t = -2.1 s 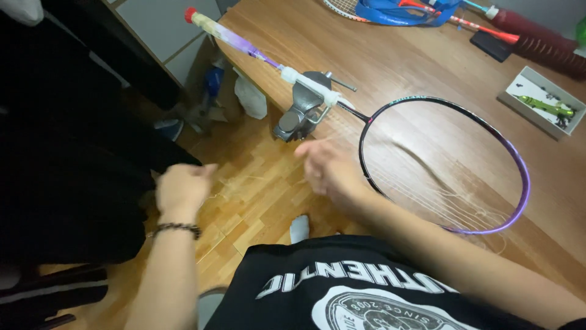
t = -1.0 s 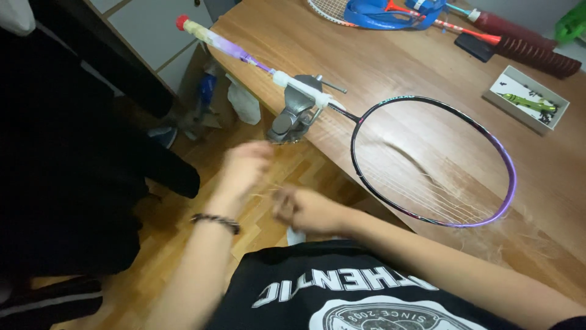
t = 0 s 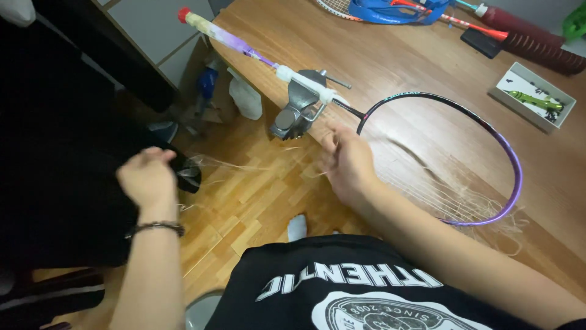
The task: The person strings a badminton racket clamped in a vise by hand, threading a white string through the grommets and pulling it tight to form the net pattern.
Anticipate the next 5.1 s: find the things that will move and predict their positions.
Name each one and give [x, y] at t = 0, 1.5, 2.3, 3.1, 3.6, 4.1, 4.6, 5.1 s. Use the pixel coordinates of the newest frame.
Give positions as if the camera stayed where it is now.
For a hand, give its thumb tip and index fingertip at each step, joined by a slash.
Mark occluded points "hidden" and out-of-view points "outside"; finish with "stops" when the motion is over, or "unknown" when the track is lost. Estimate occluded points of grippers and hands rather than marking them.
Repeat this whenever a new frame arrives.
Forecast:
white racket string: [270, 168] [267, 153] [306, 156] [302, 156] [268, 137] [290, 194] [299, 154] [265, 141]
left hand: [150, 149]/[161, 152] [146, 156]/[153, 168] [206, 157]/[191, 164] [250, 148]/[249, 145] [157, 149]/[161, 140] [296, 167]/[308, 172] [241, 129]/[249, 152] [145, 147]/[167, 148]
right hand: [334, 129]/[327, 130] [329, 131]/[316, 132] [313, 142]/[302, 145] [298, 172]/[293, 178] [297, 144]/[293, 144] [276, 258]/[266, 269] [295, 185]/[283, 184] [326, 128]/[314, 127]

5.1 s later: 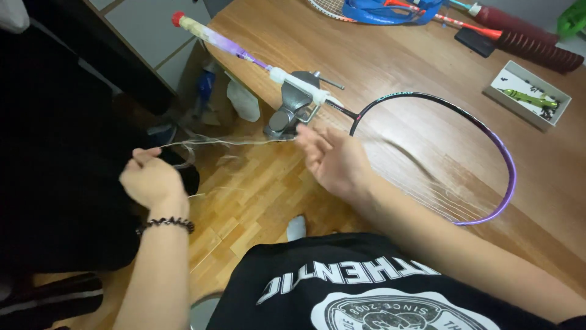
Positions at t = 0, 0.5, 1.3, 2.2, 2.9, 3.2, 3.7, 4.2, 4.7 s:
white racket string: [261, 142] [288, 184] [303, 171] [332, 135] [334, 136] [335, 137] [359, 158] [383, 178] [365, 165]
left hand: [141, 148]/[162, 149] [303, 155]/[311, 158] [246, 129]/[239, 116] [340, 117]/[339, 114] [341, 122]/[339, 119] [344, 121]/[343, 117] [354, 119]/[356, 116] [403, 129]/[406, 129] [532, 215]/[531, 217]
right hand: [322, 129]/[310, 127] [267, 227]/[258, 231] [321, 163]/[314, 161] [312, 158]/[310, 160] [313, 159]/[309, 161] [312, 154]/[308, 161] [313, 163]/[305, 157] [294, 185]/[289, 193] [327, 225]/[328, 225]

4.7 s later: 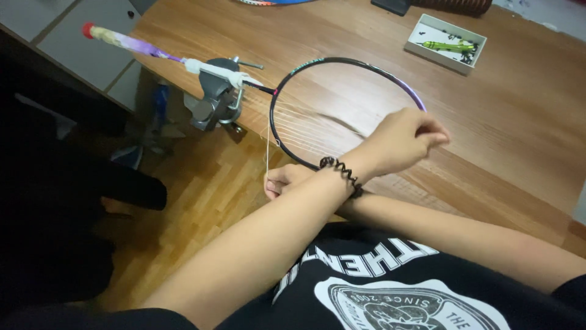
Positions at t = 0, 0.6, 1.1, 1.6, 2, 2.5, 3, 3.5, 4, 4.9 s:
white racket string: [288, 128] [293, 133] [299, 130] [302, 130] [305, 128] [304, 131] [312, 124] [312, 123] [313, 132] [310, 128]
left hand: [440, 136]/[442, 139] [417, 135]/[419, 126] [419, 134]/[421, 124] [424, 136]/[426, 122] [421, 135]/[425, 121] [429, 135]/[429, 124] [439, 143]/[434, 118] [428, 136]/[424, 121] [426, 132]/[425, 125] [422, 132]/[421, 122]
right hand: [273, 198]/[275, 197] [280, 186]/[284, 194] [285, 188]/[291, 197] [284, 191]/[289, 202] [286, 188]/[290, 200] [284, 191]/[289, 204] [318, 204]/[314, 206] [443, 145]/[429, 151] [467, 120]/[453, 130] [434, 153]/[429, 146]

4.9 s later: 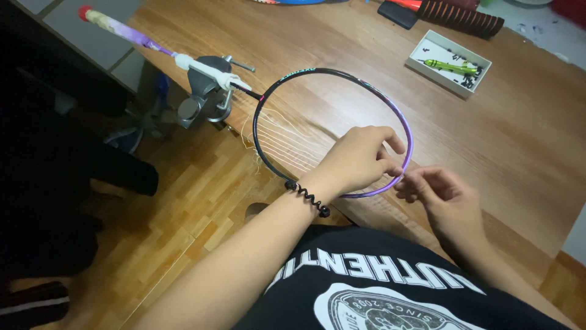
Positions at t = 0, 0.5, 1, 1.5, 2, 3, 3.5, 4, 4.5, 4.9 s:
white racket string: [288, 145] [296, 149] [333, 148] [411, 208] [375, 248] [377, 233] [400, 217] [378, 228] [374, 247] [370, 221]
left hand: [397, 165]/[398, 154] [420, 175]/[416, 166] [433, 192]/[418, 192] [400, 235]/[410, 250] [361, 254]/[374, 250] [354, 238]/[349, 235] [411, 210]/[424, 224] [266, 299]/[263, 305] [383, 236]/[393, 245] [252, 298]/[250, 302]
right hand: [410, 186]/[406, 177] [456, 162]/[442, 174] outside/[581, 236] [453, 199]/[438, 218] [368, 272]/[374, 273] [380, 242]/[385, 251] [386, 283]/[391, 283] [391, 209]/[385, 222] [375, 296]/[370, 290] [410, 202]/[397, 211]

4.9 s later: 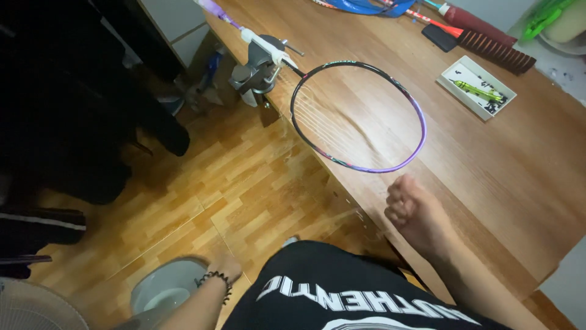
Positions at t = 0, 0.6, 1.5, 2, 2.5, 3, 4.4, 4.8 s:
white racket string: [371, 206] [351, 194] [349, 211] [356, 227] [361, 201] [383, 196] [390, 191] [394, 184]
left hand: [240, 261]/[237, 266] [308, 218]/[314, 217] [337, 206]/[338, 211] [274, 228]/[280, 223] [363, 199]/[363, 211] [300, 233]/[295, 237] [400, 186]/[401, 194] [389, 180]/[395, 183]
right hand: [414, 180]/[400, 187] [374, 209]/[370, 215] [351, 225]/[350, 230] [352, 235]/[358, 249] [365, 214]/[363, 219] [407, 184]/[405, 196] [376, 213]/[366, 205] [408, 204]/[397, 204]

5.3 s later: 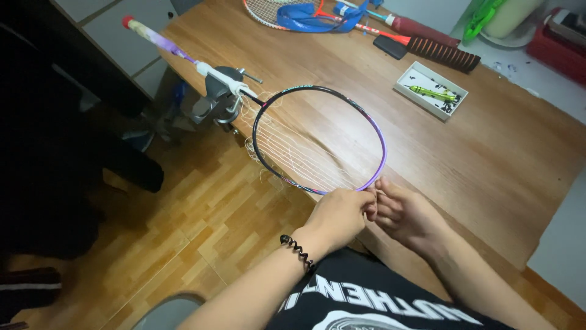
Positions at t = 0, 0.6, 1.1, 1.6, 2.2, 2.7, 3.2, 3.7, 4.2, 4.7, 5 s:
white racket string: [375, 197] [360, 215] [354, 202] [339, 245] [351, 195] [339, 239] [344, 226] [323, 215] [347, 214] [333, 213] [344, 227]
left hand: [364, 209]/[369, 214] [374, 200]/[363, 213] [301, 272]/[307, 276] [335, 231]/[341, 223] [235, 265]/[246, 267] [345, 223]/[351, 239] [247, 261]/[250, 270] [303, 231]/[313, 232] [297, 241]/[306, 238] [302, 233]/[299, 243] [276, 262]/[273, 268]
right hand: [382, 178]/[374, 189] [359, 262]/[359, 265] [385, 187]/[376, 196] [337, 291]/[333, 295] [363, 192]/[355, 193] [324, 275]/[330, 264] [356, 212]/[348, 225] [337, 231]/[327, 229] [356, 222]/[358, 230] [353, 223]/[342, 215] [351, 211]/[355, 226]

